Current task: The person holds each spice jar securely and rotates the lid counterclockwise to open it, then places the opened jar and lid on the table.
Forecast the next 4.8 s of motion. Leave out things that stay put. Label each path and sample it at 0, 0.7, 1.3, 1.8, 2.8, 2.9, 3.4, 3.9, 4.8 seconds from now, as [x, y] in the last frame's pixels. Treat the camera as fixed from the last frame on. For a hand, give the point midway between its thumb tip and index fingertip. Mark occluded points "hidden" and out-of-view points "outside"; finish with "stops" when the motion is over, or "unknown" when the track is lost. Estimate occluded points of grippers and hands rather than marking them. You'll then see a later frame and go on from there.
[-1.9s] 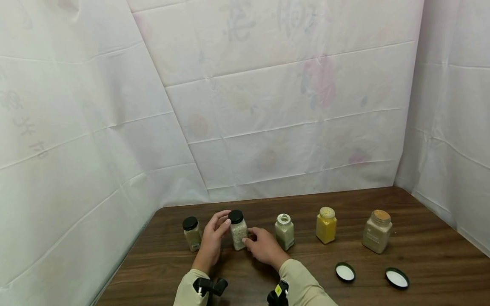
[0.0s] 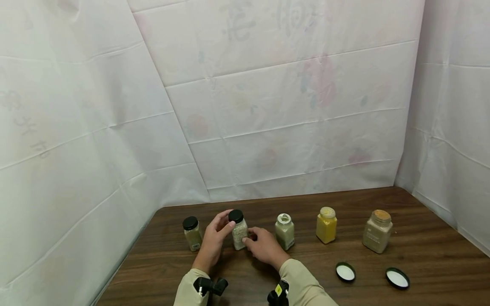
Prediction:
black lid of white spice jar: [236, 216] [236, 215] [236, 215] [237, 215] [222, 215] [219, 218] [219, 230] [232, 247] [241, 261]
left hand: [227, 217] [228, 214] [228, 215] [228, 214] [213, 215] [212, 217] [211, 230] [231, 245] [242, 261]

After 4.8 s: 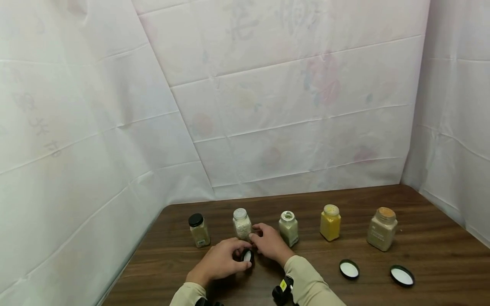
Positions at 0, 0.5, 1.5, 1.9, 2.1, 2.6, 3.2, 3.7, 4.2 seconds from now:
left hand: [246, 257] [247, 261] [232, 243] [212, 235] [204, 234] [185, 236] [175, 233] [178, 229] [186, 227]
right hand: [244, 233] [244, 233] [244, 239] [244, 240] [244, 240] [237, 244] [224, 245] [212, 244] [206, 232]

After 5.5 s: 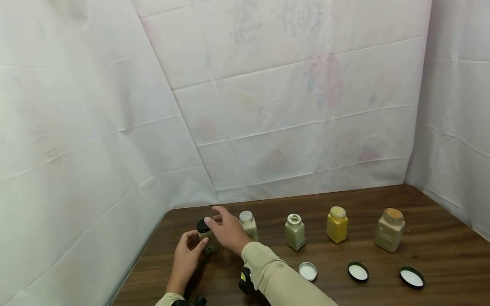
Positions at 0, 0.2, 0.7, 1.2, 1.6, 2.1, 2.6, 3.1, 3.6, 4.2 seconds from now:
right hand: [202, 214] [200, 215] [196, 224] [197, 227] [197, 228] [197, 228] [197, 228] [196, 229] [195, 234] [197, 230]

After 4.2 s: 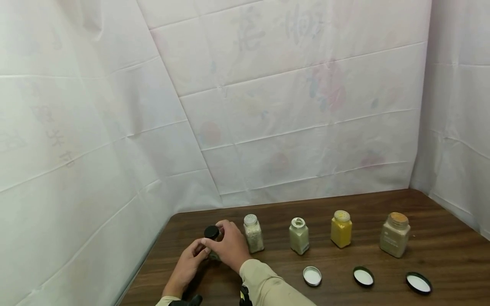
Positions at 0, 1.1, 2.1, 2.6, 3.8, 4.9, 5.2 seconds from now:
left hand: [204, 245] [204, 244] [207, 245] [213, 247] [214, 248] [212, 256] [212, 257]

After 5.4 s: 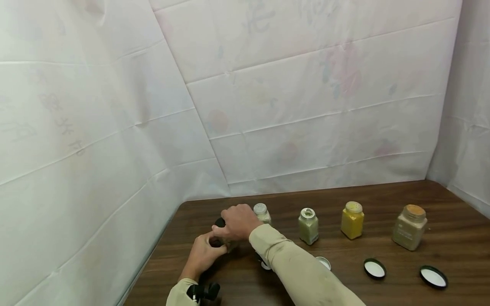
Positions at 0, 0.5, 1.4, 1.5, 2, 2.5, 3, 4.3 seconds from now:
left hand: [220, 245] [220, 238] stops
right hand: [215, 228] [213, 225] [216, 224] [217, 223] [216, 222] [218, 222] [219, 222] [224, 220]

